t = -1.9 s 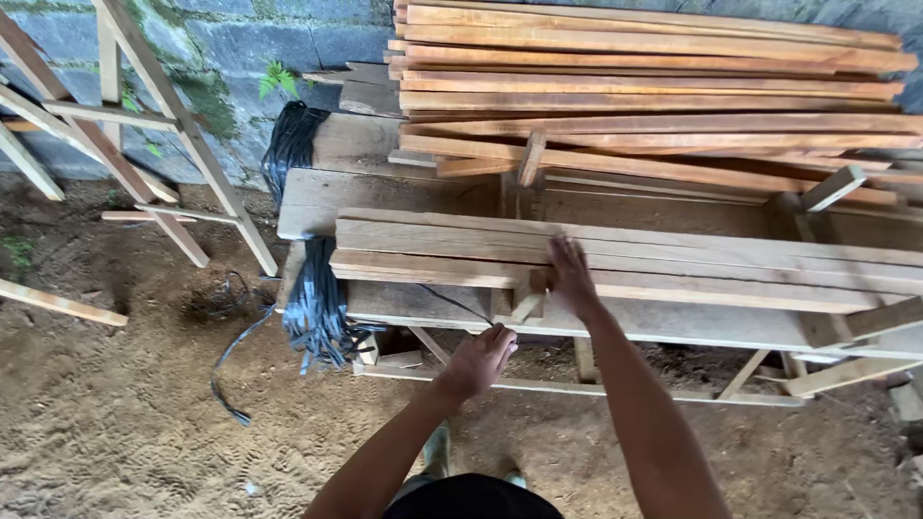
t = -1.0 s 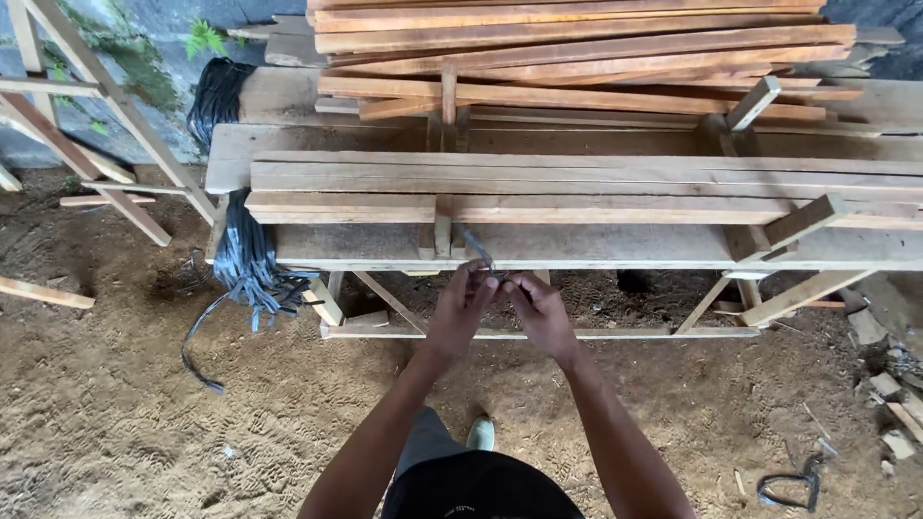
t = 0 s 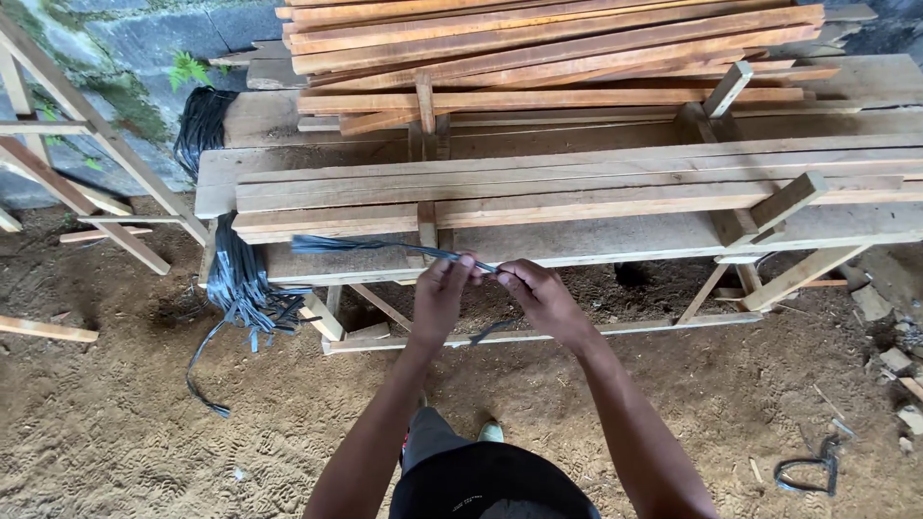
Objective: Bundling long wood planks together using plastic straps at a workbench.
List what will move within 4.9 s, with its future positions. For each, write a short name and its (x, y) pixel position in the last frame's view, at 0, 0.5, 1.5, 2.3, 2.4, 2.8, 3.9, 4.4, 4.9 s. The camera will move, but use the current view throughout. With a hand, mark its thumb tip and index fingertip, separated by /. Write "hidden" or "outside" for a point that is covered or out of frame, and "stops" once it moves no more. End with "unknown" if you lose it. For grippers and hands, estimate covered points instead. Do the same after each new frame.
black plastic strap: (487, 268) (486, 263) (510, 258) (523, 208) (516, 195) (517, 143) (563, 138) (559, 123) (541, 126)
left hand: (466, 258)/(476, 256) (387, 248)/(401, 247) (460, 250)/(469, 246) (404, 204)/(418, 206) (388, 185)/(401, 185) (372, 137)/(384, 138) (503, 130)/(508, 137) (475, 128)/(482, 130) (507, 218)/(505, 216)
right hand: (506, 278)/(495, 283) (567, 278)/(560, 277) (537, 265)/(527, 267) (590, 215)/(581, 212) (593, 205)/(585, 202) (617, 153)/(613, 150) (537, 134)/(531, 129) (549, 131)/(545, 126) (548, 127)/(544, 124)

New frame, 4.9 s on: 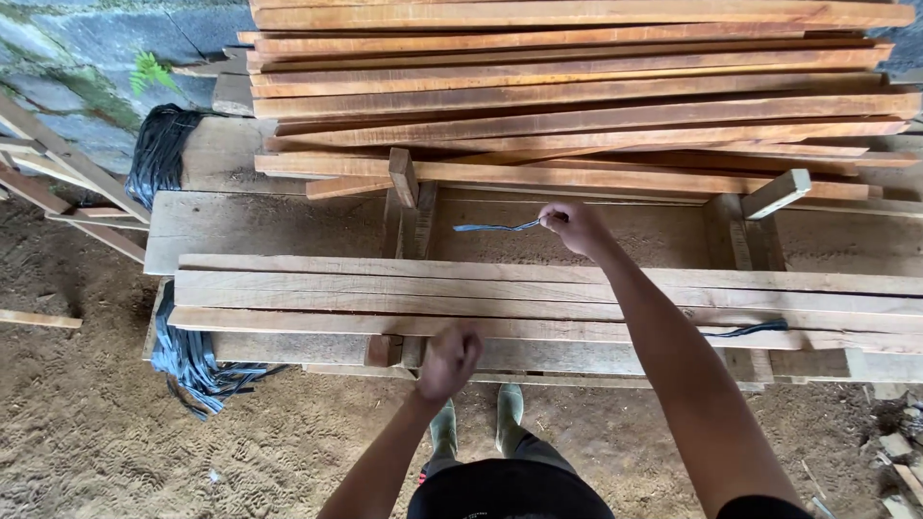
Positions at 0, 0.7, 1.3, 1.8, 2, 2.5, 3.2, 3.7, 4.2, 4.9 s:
black plastic strap: (537, 223) (602, 275) (606, 271) (625, 271) (634, 271) (499, 267) (484, 319) (450, 303) (432, 303) (428, 307)
left hand: (481, 339)/(479, 337) (500, 347)/(498, 337) (505, 353)/(498, 333) (498, 354)/(501, 334) (494, 354)/(494, 336) (465, 362)/(468, 353) (438, 382)/(449, 379) (402, 340)/(416, 325) (416, 253)/(425, 237) (430, 256)/(440, 246)
right hand: (545, 228)/(541, 221) (494, 268)/(497, 268) (498, 266)/(494, 269) (499, 262)/(494, 272) (500, 264)/(499, 269) (496, 260)/(497, 265) (480, 337)/(473, 334) (465, 276)/(444, 265) (445, 262)/(450, 270) (447, 252)/(449, 258)

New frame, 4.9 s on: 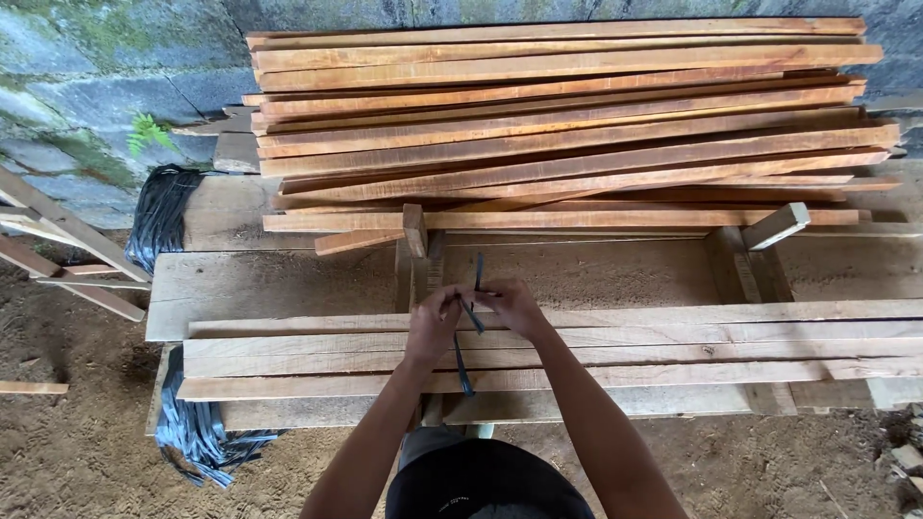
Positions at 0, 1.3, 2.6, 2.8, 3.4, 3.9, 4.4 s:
left hand: (458, 301)/(466, 291) (479, 314)/(472, 302) (471, 305)/(480, 333) (465, 305)/(474, 303) (454, 288)/(454, 286) (440, 295)/(440, 290) (454, 296)/(458, 280)

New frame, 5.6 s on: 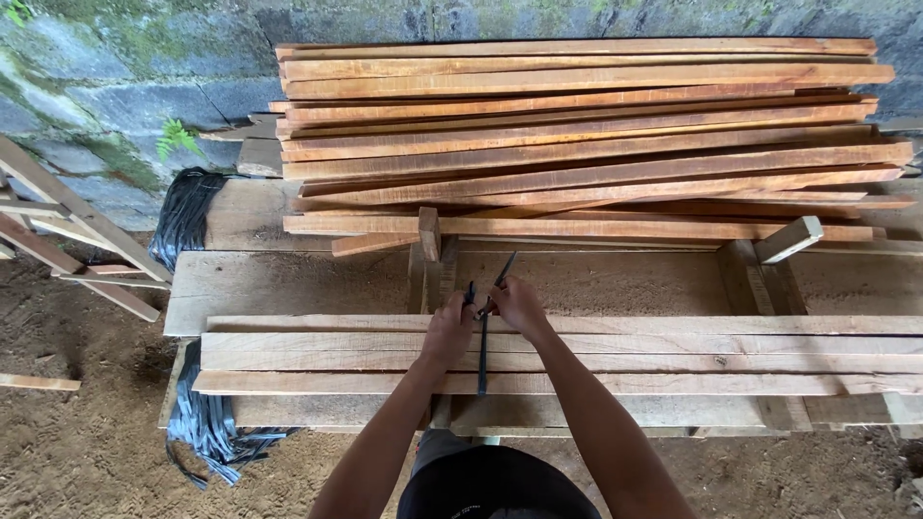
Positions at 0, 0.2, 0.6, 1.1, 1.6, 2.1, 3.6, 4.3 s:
black plastic strap: (483, 352) (480, 353) (478, 352) (480, 350) (480, 354) (479, 339) (471, 319) (469, 317)
left hand: (467, 304)/(469, 300) (464, 301)/(470, 294) (472, 299)/(475, 298) (469, 297)/(475, 303) (470, 301)/(472, 304) (452, 308)/(470, 314) (455, 307)/(478, 327) (459, 321)/(479, 336)
right hand: (491, 289)/(492, 293) (492, 297)/(493, 295) (485, 307)/(482, 297) (482, 305)/(487, 300) (484, 299)/(490, 300) (483, 299)/(491, 297) (484, 255)/(493, 268) (472, 266)/(471, 282)

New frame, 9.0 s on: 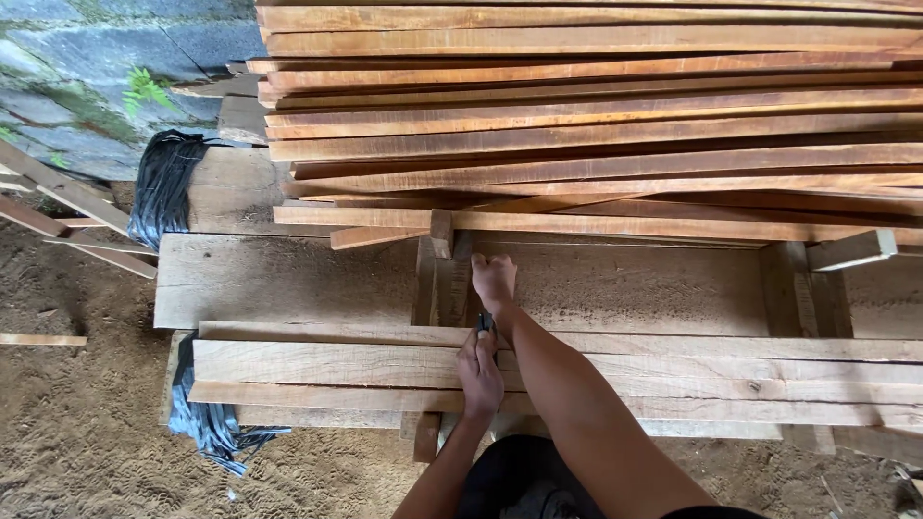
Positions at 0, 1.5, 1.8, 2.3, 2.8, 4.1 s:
black plastic strap: (485, 323) (497, 362) (495, 368) (501, 369) (493, 369) (497, 363)
left hand: (475, 332)/(499, 334) (490, 283)/(488, 310) (481, 281)/(484, 311) (480, 305)/(473, 332) (483, 301)/(479, 326) (505, 310)/(497, 320)
right hand: (483, 257)/(482, 279) (510, 333)/(513, 329) (501, 346)/(493, 329) (506, 344)/(500, 325) (498, 347)/(491, 325) (533, 322)/(524, 333)

